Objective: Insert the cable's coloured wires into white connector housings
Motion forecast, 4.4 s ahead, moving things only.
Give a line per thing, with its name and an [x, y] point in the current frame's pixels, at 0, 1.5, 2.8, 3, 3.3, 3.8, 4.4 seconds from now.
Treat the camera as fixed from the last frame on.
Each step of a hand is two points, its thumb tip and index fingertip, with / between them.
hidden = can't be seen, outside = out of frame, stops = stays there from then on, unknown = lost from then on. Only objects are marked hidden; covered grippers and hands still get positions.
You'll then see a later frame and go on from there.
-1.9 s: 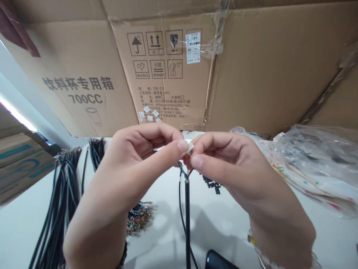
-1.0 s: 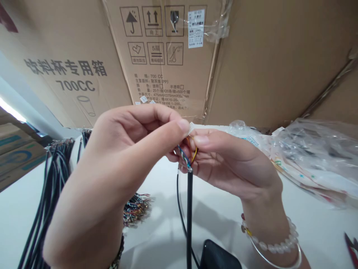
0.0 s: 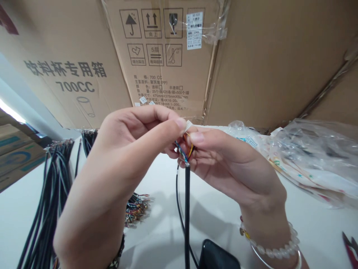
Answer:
white connector housing: [189, 126] [194, 124] [194, 124] [194, 124] [195, 124] [195, 122] [190, 127]
left hand: [189, 122]/[190, 143] [192, 128]/[192, 134] [185, 129]/[199, 123] [186, 126]/[202, 119] [184, 127]/[202, 120] [188, 129]/[201, 121] [187, 134]/[196, 122]
right hand: [184, 134]/[190, 151] [185, 127]/[190, 141] [184, 127]/[192, 140] [183, 127]/[190, 140] [186, 125]/[196, 143] [187, 125]/[192, 138] [184, 132]/[184, 139]

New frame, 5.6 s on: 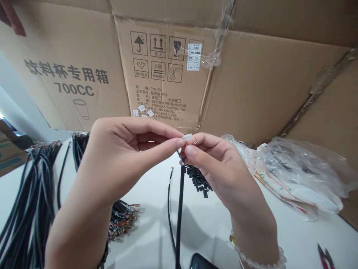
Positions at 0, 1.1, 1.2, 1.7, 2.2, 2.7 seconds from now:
white connector housing: [187, 137] [193, 135] [193, 135] [194, 136] [195, 138] [188, 141]
left hand: [186, 141]/[191, 141] [186, 138]/[195, 136] [186, 139]/[196, 138] [187, 139]/[197, 140] [190, 141]/[202, 141] [188, 143]/[193, 143]
right hand: [181, 147]/[183, 151] [187, 144]/[190, 149] [187, 144]/[190, 149] [185, 145]/[189, 149] [185, 143]/[189, 150] [182, 147]/[187, 153]

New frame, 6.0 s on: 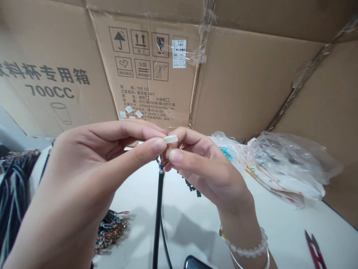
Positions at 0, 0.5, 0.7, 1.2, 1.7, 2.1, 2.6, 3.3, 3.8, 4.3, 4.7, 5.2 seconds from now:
left hand: [156, 145]/[160, 142] [161, 142]/[162, 142] [159, 145]/[165, 142] [169, 142]/[172, 141] [162, 141]/[168, 142] [165, 139]/[169, 141] [167, 142]/[174, 140] [166, 139]/[166, 146] [166, 138]/[168, 144] [168, 135]/[170, 141] [167, 135]/[171, 140] [169, 139]/[171, 143]
right hand: [166, 154]/[171, 152] [163, 152]/[171, 151] [163, 150]/[171, 153] [163, 150]/[168, 152] [163, 149]/[169, 152] [167, 146]/[170, 152] [168, 149]/[173, 156] [160, 152]/[167, 157] [162, 150]/[169, 155] [159, 145]/[167, 152] [158, 141]/[163, 149] [161, 141]/[163, 151]

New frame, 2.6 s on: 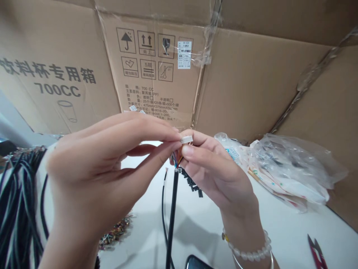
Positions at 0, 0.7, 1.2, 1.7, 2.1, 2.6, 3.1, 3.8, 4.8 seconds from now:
black cable with coloured wires: [173, 211] [170, 211] [167, 211] [169, 207] [171, 206] [172, 208] [165, 207] [162, 209] [168, 210]
white connector housing: [186, 139] [181, 142] [179, 139] [180, 135] [179, 135] [180, 137] [175, 133] [173, 137] [177, 138]
left hand: [177, 141]/[185, 140] [176, 138]/[176, 145] [175, 138]/[178, 143] [177, 135]/[180, 140] [176, 134]/[180, 140] [178, 139]/[181, 143] [172, 130]/[175, 138] [158, 124]/[168, 137] [168, 144]/[176, 142]
right hand: [179, 148]/[184, 154] [171, 151]/[178, 155] [172, 149]/[178, 154] [169, 144]/[177, 151] [169, 140]/[173, 148] [171, 140]/[173, 150] [167, 140]/[170, 147] [164, 145]/[165, 150] [166, 146]/[169, 155]

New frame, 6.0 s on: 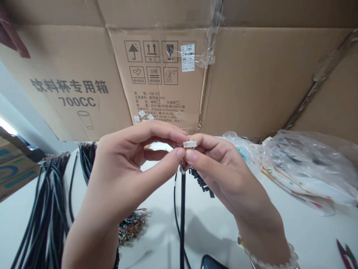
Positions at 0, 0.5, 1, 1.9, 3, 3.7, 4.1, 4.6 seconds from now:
black cable with coloured wires: [182, 209] [173, 211] [176, 208] [191, 203] [191, 199] [192, 199] [194, 199] [186, 195]
white connector housing: [190, 144] [180, 150] [178, 141] [192, 139] [197, 135] [199, 134] [202, 130] [196, 125]
left hand: [188, 151]/[195, 145] [187, 147]/[185, 155] [186, 139]/[184, 138] [190, 139]/[193, 143] [181, 133]/[191, 141] [189, 139]/[191, 146] [197, 137]/[193, 140] [192, 131]/[186, 134]
right hand: [181, 151]/[188, 160] [163, 163]/[175, 165] [176, 147]/[182, 154] [178, 156]/[190, 155] [185, 153]/[195, 146] [189, 141]/[194, 146] [195, 136]/[199, 145] [190, 130]/[190, 141]

